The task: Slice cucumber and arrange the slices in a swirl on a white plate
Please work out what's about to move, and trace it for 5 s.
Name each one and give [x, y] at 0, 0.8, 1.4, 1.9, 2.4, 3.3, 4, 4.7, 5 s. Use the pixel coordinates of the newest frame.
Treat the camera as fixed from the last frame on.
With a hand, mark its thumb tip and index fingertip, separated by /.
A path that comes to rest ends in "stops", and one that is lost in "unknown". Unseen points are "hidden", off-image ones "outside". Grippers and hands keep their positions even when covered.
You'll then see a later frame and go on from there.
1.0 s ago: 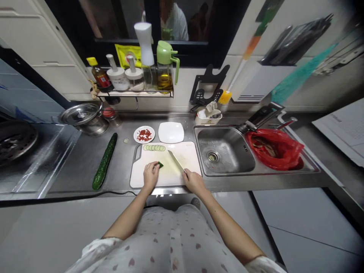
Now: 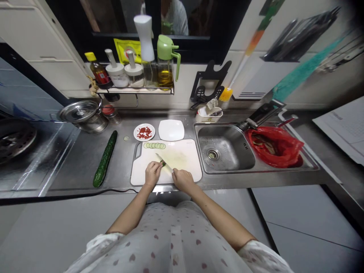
right hand: [174, 173]/[174, 174] [175, 177]/[173, 175] [173, 174]/[170, 173] [173, 174]/[170, 173] [174, 174]/[171, 173] [170, 169]/[168, 169] stops

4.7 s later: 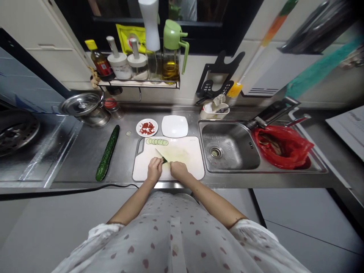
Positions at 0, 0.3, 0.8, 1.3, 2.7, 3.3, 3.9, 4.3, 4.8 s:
kitchen knife: [165, 159] [165, 159] [164, 157] [172, 166] [175, 166] [180, 163] [187, 165] stops
cucumber slice: hidden hidden hidden hidden hidden [179, 158] [179, 157] [172, 147] [169, 143]
left hand: [162, 161]/[164, 163] [162, 161]/[164, 163] [162, 161]/[164, 162] [161, 161]/[163, 161] [161, 161]/[164, 160] [159, 158]/[160, 155] [179, 158]/[180, 155] [170, 147]/[169, 147] [166, 142]/[167, 139]
right hand: [173, 166]/[171, 167] [173, 167]/[171, 167] [171, 165]/[169, 164] [179, 174]/[178, 174] [184, 173]/[183, 174] [187, 172]/[187, 164] [188, 173]/[187, 163] [192, 173]/[192, 165] [193, 172]/[193, 165]

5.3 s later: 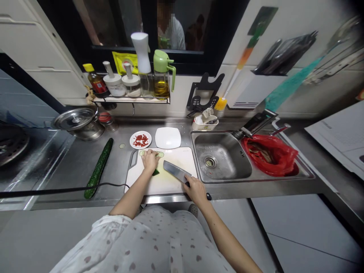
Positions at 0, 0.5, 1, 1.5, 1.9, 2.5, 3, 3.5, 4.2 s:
cucumber end piece: [155, 172] [155, 172] [155, 174] [140, 166] [125, 159] stops
cucumber slice: [161, 154] [161, 154] [161, 154] [161, 154] [161, 154] [161, 154] [161, 154] [161, 155] [153, 167]
left hand: [159, 156]/[158, 154] [158, 159]/[157, 157] [160, 175]/[158, 171] [144, 166]/[140, 161] [129, 158]/[124, 157] [128, 158]/[120, 155] [161, 155]/[160, 151] [160, 155]/[161, 154] [151, 164]/[153, 163]

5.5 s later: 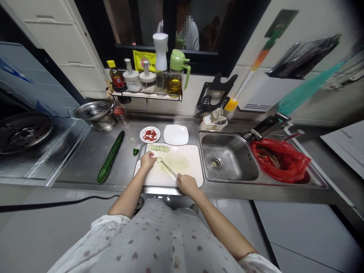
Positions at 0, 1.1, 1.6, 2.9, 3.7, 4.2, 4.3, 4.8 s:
kitchen knife: [171, 171] [168, 167] [167, 167] [182, 163] stops
cucumber slice: [159, 160] [159, 160] [159, 160] [159, 160] [152, 155] stops
left hand: [156, 158]/[153, 156] [156, 158]/[153, 156] [156, 158]/[153, 156] [155, 157]/[155, 157] [151, 154]/[150, 153] [151, 152]/[150, 150] [155, 152]/[155, 149] [165, 150]/[167, 147]
right hand: [179, 178]/[179, 179] [176, 175]/[174, 174] [176, 175]/[173, 174] [185, 174]/[186, 171] [188, 177]/[188, 175] stops

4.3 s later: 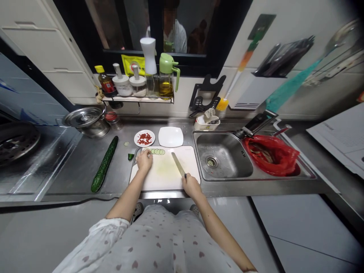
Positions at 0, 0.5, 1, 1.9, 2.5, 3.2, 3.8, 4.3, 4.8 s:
kitchen knife: [179, 166] [180, 166] [180, 166] [177, 167] [170, 176] [169, 176] [169, 176] [171, 176] [172, 178]
cucumber slice: [163, 152] [163, 152] [162, 155] [159, 164] stops
left hand: [151, 155]/[150, 153] [161, 153]/[162, 150] [159, 155]/[160, 154] [155, 164]/[154, 162] stops
right hand: [184, 177]/[185, 178] [184, 177]/[185, 178] [184, 177]/[185, 178] [183, 178]/[185, 179] [178, 186]/[180, 187] [177, 186]/[177, 187] [177, 186]/[177, 186] [179, 187]/[179, 187] [180, 188]/[181, 189]

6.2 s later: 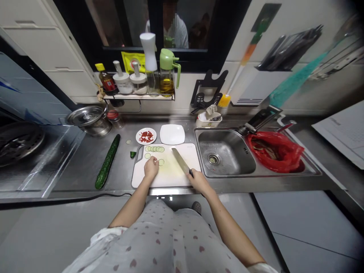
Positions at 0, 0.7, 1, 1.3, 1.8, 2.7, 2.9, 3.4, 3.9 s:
kitchen knife: [182, 162] [181, 164] [182, 164] [182, 163] [182, 164] [182, 164] [182, 164] [175, 170] [172, 172]
cucumber slice: [161, 162] [161, 162] [152, 159] [149, 157] hidden hidden hidden hidden hidden
cucumber slice: [162, 149] [162, 149] [162, 149] [162, 149] [162, 149] [162, 151] [162, 158] stops
left hand: [157, 162]/[156, 160] [160, 162]/[159, 162] [151, 159]/[149, 159] [146, 158]/[145, 157] [155, 154]/[155, 151] [161, 151]/[160, 150] [159, 156]/[160, 156] [158, 157]/[159, 157] [159, 159]/[159, 159]
right hand: [187, 173]/[189, 175] [186, 173]/[188, 175] [186, 173]/[188, 176] [186, 173]/[188, 175] [186, 173]/[188, 175] [187, 174]/[188, 176] [187, 174]/[188, 175] [182, 180]/[183, 181] [179, 181]/[180, 182]

